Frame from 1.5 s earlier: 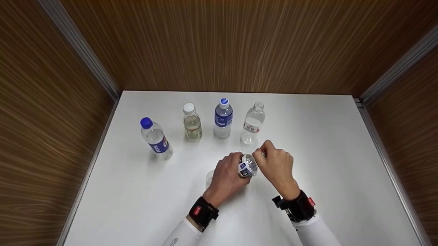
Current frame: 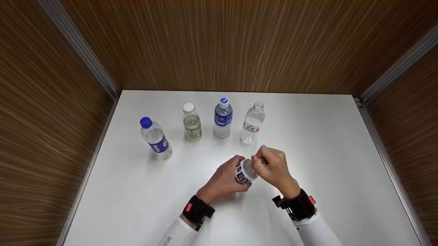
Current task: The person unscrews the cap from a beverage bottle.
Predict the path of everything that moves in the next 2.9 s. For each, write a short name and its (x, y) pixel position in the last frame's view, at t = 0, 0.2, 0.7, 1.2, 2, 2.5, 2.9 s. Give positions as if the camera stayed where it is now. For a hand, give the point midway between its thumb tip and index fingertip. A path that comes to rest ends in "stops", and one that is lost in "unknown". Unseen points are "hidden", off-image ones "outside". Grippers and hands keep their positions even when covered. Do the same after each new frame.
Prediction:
left hand: (251, 170) (247, 164) (246, 164) (248, 169) (251, 170) (246, 163) (248, 165)

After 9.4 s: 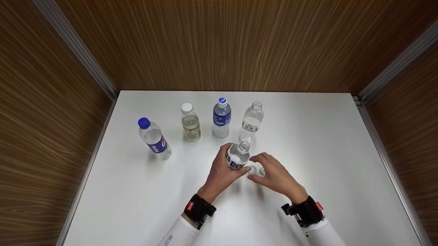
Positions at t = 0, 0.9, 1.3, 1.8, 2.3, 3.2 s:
clear bottle with black-and-white label: (235, 162) (244, 162) (272, 150) (280, 134) (279, 127) (278, 126)
left hand: (246, 154) (247, 153) (236, 156) (231, 156) stops
right hand: (253, 167) (248, 159) (274, 147) (282, 132) (281, 126) (286, 131)

